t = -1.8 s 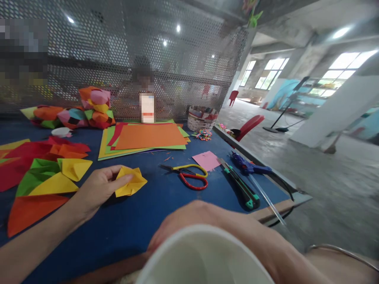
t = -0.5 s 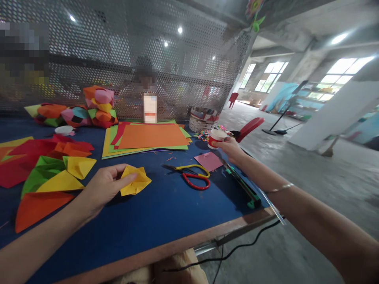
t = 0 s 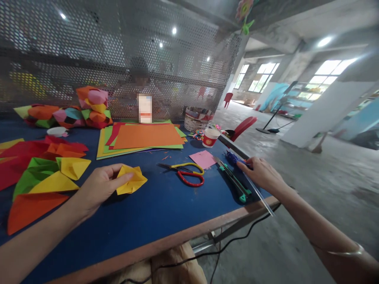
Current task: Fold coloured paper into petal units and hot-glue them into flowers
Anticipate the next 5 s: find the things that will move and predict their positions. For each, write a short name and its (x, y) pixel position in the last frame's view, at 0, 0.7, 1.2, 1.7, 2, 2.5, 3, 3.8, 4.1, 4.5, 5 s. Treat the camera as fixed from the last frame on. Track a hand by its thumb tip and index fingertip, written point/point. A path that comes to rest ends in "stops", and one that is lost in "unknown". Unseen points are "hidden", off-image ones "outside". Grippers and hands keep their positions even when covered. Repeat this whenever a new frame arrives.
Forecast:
blue hot glue gun: (236, 161) (238, 162) (267, 150) (190, 144) (152, 162) (156, 172) stops
yellow folded paper petal: (131, 180) (129, 178) (129, 178) (127, 177) (123, 173) (124, 175) (126, 177) (126, 177) (127, 177) (127, 177) (124, 175)
left hand: (143, 176)/(137, 174) (140, 174)/(134, 174) (141, 175)/(135, 174) (136, 173)/(131, 174) (130, 170)/(126, 172) (132, 169)/(131, 171) (133, 171)/(132, 174) (133, 170)/(132, 173) (133, 171)/(132, 174) (133, 171)/(132, 175) (131, 168)/(130, 171)
right hand: (241, 161)/(244, 163) (250, 170)/(239, 163) (261, 156)/(262, 156) (183, 165)/(180, 163) (152, 177)/(148, 175) (149, 181)/(156, 182) (150, 184)/(153, 181) (154, 181)/(155, 182) stops

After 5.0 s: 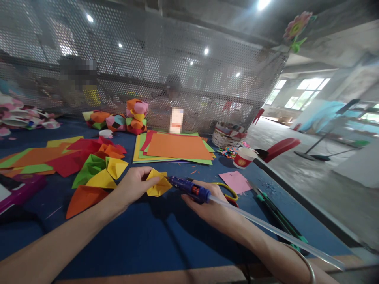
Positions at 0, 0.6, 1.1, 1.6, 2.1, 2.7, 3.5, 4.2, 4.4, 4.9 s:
blue hot glue gun: (192, 189) (199, 189) (281, 182) (280, 195) (282, 196) (286, 200) stops
yellow folded paper petal: (158, 183) (157, 179) (159, 181) (159, 182) (161, 185) (165, 195) (165, 199) stops
left hand: (167, 178)/(162, 180) (167, 176)/(160, 176) (167, 178)/(163, 177) (167, 179)/(164, 178) (173, 183)/(165, 182) (174, 189)/(170, 191) (173, 192)/(170, 198) (170, 194)/(169, 197) (169, 192)/(169, 192) (169, 191)/(170, 194)
right hand: (185, 195)/(186, 198) (190, 196)/(194, 200) (281, 189)/(277, 186) (307, 202)/(287, 198) (266, 199)/(254, 188) (178, 180)/(177, 183) (173, 191)/(173, 193) (174, 190)/(173, 195) (178, 183)/(173, 190) (173, 193)/(172, 196)

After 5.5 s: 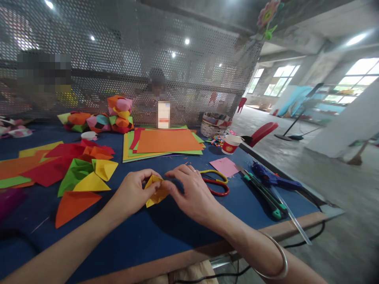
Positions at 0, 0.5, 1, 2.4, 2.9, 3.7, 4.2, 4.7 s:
yellow folded paper petal: (156, 192) (159, 194) (159, 199) (163, 185) (163, 192) (165, 197) (165, 195) (168, 190)
left hand: (161, 183)/(162, 184) (166, 184)/(165, 187) (166, 183)/(164, 191) (167, 181)/(166, 169) (166, 182)/(165, 181) (169, 185)/(168, 186) (173, 185)/(169, 185) (176, 186)/(172, 178)
right hand: (166, 180)/(165, 179) (167, 184)/(169, 188) (168, 189)/(169, 192) (172, 186)/(174, 191) (170, 180)/(168, 182) (171, 178)/(170, 185) (170, 181)/(172, 186) (174, 178)/(176, 183)

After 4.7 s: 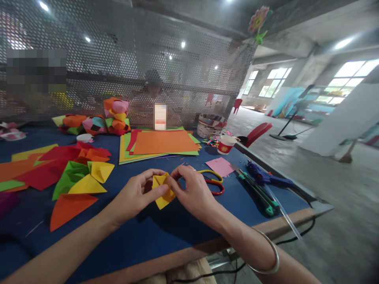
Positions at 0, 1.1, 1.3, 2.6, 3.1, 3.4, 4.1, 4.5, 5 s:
blue hot glue gun: (258, 173) (258, 173) (261, 173) (239, 150) (172, 167) (176, 174) (175, 177) stops
yellow folded paper petal: (163, 191) (157, 191) (157, 190) (156, 188) (145, 177) stops
left hand: (171, 187)/(168, 179) (167, 184)/(161, 185) (168, 183)/(162, 184) (163, 183)/(159, 183) (153, 173)/(145, 175) (151, 173)/(148, 175) stops
right hand: (170, 178)/(171, 184) (264, 174)/(264, 177) (273, 176)/(275, 180) (230, 161)/(228, 158) (168, 176)/(174, 179) (171, 182)/(181, 186) (171, 188)/(182, 189) stops

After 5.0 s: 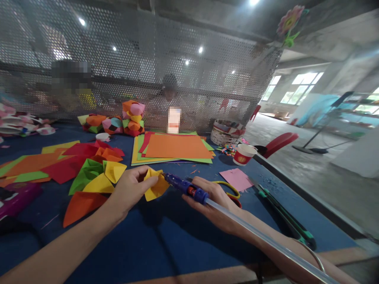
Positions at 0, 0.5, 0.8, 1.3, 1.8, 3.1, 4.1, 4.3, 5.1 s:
blue hot glue gun: (189, 189) (189, 188) (195, 184) (238, 173) (234, 172) (249, 187) stops
yellow folded paper petal: (156, 184) (155, 182) (153, 179) (155, 179) (156, 181) (162, 193) (165, 204) stops
left hand: (164, 178)/(160, 178) (163, 175)/(159, 177) (160, 173)/(156, 173) (164, 173)/(158, 174) (166, 177)/(160, 175) (174, 186)/(169, 186) (179, 197)/(173, 200) (179, 198)/(172, 201) (174, 199)/(170, 201)
right hand: (183, 197)/(195, 201) (184, 196)/(196, 201) (189, 191)/(199, 196) (241, 186)/(241, 176) (237, 184)/(238, 178) (184, 177)/(180, 181) (169, 195)/(176, 192) (168, 196)/(175, 195) (172, 190)/(173, 197)

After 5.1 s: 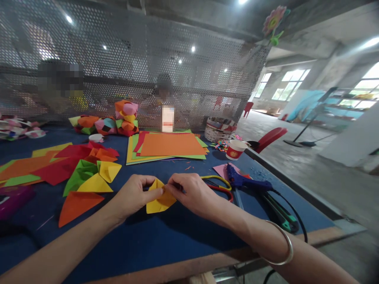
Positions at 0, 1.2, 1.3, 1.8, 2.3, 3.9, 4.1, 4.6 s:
yellow folded paper petal: (160, 198) (161, 196) (162, 193) (165, 196) (166, 203) (165, 196) (163, 184) (168, 187)
left hand: (168, 193)/(164, 196) (168, 191)/(165, 192) (169, 190)/(165, 189) (173, 187)/(168, 187) (166, 187)/(165, 193) (170, 186)/(171, 189) (163, 176)/(164, 178) (167, 180)/(167, 180)
right hand: (167, 186)/(167, 192) (172, 188)/(170, 193) (171, 183)/(170, 191) (173, 186)/(172, 192) (174, 188)/(173, 195) (176, 188)/(174, 192) (165, 187)/(172, 191) (172, 188)/(169, 195)

